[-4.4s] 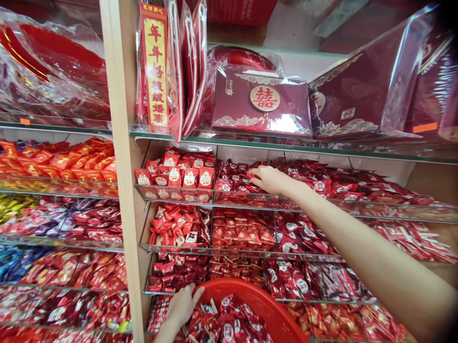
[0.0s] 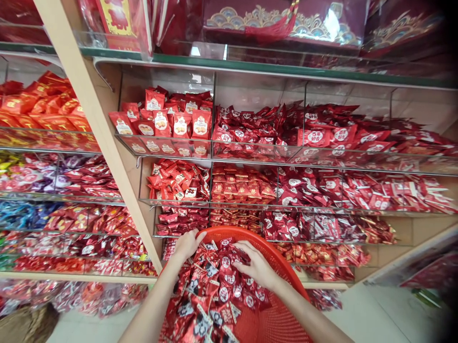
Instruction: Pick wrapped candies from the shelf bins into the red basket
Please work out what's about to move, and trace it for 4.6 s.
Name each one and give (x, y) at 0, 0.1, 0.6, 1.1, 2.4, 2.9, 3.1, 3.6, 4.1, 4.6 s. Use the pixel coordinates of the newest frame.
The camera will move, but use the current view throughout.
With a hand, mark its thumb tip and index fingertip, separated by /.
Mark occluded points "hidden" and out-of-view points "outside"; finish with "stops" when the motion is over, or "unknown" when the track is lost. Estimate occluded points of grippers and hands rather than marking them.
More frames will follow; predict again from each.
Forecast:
handful of red wrapped candies: (242, 258) (243, 257) (254, 261) (258, 291) (265, 284) (257, 272) (260, 270) (270, 277) (259, 298) hidden
right hand: (237, 264)/(232, 246) (238, 261)/(234, 244) (250, 260)/(246, 257) (253, 279)/(251, 280) (265, 274)/(266, 270) (259, 262)/(261, 260) (263, 263)/(266, 263) (272, 275)/(277, 277) (258, 278)/(260, 280) (255, 338)/(242, 329)

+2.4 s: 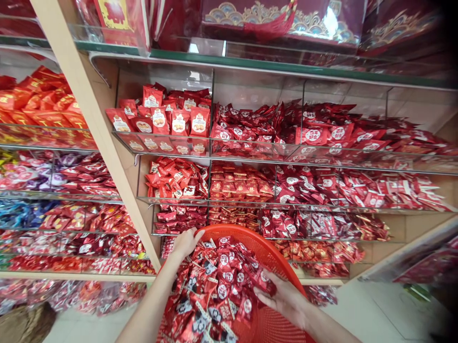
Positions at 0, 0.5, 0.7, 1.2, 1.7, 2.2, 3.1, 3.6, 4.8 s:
red plastic basket: (233, 291) (234, 290) (233, 291) (233, 292) (234, 291) (234, 294) (234, 293) (232, 279) (226, 253)
handful of red wrapped candies: (263, 280) (255, 269) (258, 267) (267, 273) (256, 294) hidden hidden hidden hidden
right hand: (262, 270)/(263, 267) (257, 259)/(259, 257) (260, 260)/(264, 260) (270, 272)/(274, 273) (256, 275)/(258, 276) (252, 333)/(239, 324) (273, 279)/(260, 273) (264, 212)/(265, 212) (245, 106)/(252, 105)

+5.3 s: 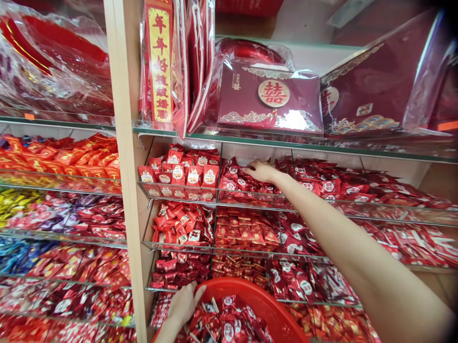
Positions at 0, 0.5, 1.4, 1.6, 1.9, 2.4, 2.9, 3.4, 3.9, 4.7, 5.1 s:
red plastic basket: (233, 321) (233, 318) stops
right hand: (242, 169)/(247, 169) (233, 176)/(234, 167) (248, 177)/(238, 166) (245, 181)/(236, 166) (240, 175)/(234, 166) (246, 163)/(239, 156) (244, 176)/(246, 167) (247, 179)/(248, 165) (245, 179)/(248, 164) (249, 174)/(250, 161) (251, 175)/(253, 165)

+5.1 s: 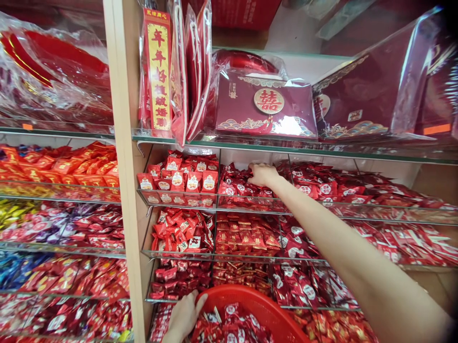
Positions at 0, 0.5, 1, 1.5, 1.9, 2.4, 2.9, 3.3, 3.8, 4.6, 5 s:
red plastic basket: (235, 325) (235, 323) (235, 323) outside outside outside outside outside stops
handful of red wrapped candies: hidden (251, 174) (255, 170) (273, 265) (256, 328) (251, 335) (257, 333) (261, 328) (260, 334) (265, 322) (267, 320)
right hand: (250, 179)/(251, 170) (252, 175)/(250, 168) (254, 171)/(249, 161) (277, 270)/(264, 244) (264, 332)/(242, 303) (262, 331)/(240, 314) (265, 338)/(247, 316) (268, 329)/(253, 312) (269, 334)/(252, 319) (274, 319)/(264, 313) (266, 324)/(263, 312)

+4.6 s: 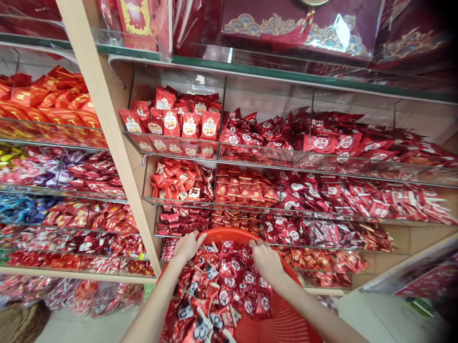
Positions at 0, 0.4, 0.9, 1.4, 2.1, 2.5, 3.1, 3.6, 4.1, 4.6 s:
handful of red wrapped candies: (253, 252) (255, 252) (253, 263) (249, 254) (244, 234) (255, 242) hidden hidden hidden hidden
right hand: (261, 251)/(253, 247) (254, 254)/(252, 246) (250, 254)/(245, 249) (248, 243)/(245, 241) (238, 234)/(238, 228) (251, 240)/(251, 233) (221, 271)/(219, 262) (227, 255)/(222, 249) (275, 270)/(273, 271) (273, 270)/(264, 263)

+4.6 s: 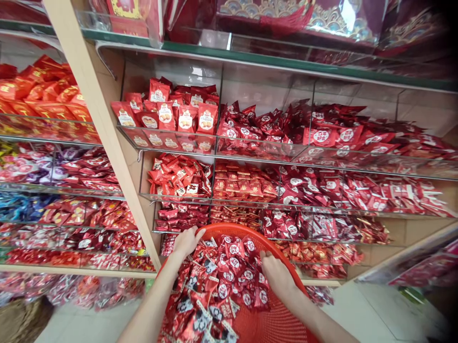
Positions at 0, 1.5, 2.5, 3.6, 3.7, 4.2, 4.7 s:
red plastic basket: (235, 291) (231, 253) (229, 248) (231, 267) (231, 264) (232, 273) (232, 280)
handful of red wrapped candies: hidden hidden hidden (270, 126) (279, 123) (289, 141) (252, 234)
right hand: (271, 263)/(262, 257) (252, 136)/(265, 125) unknown

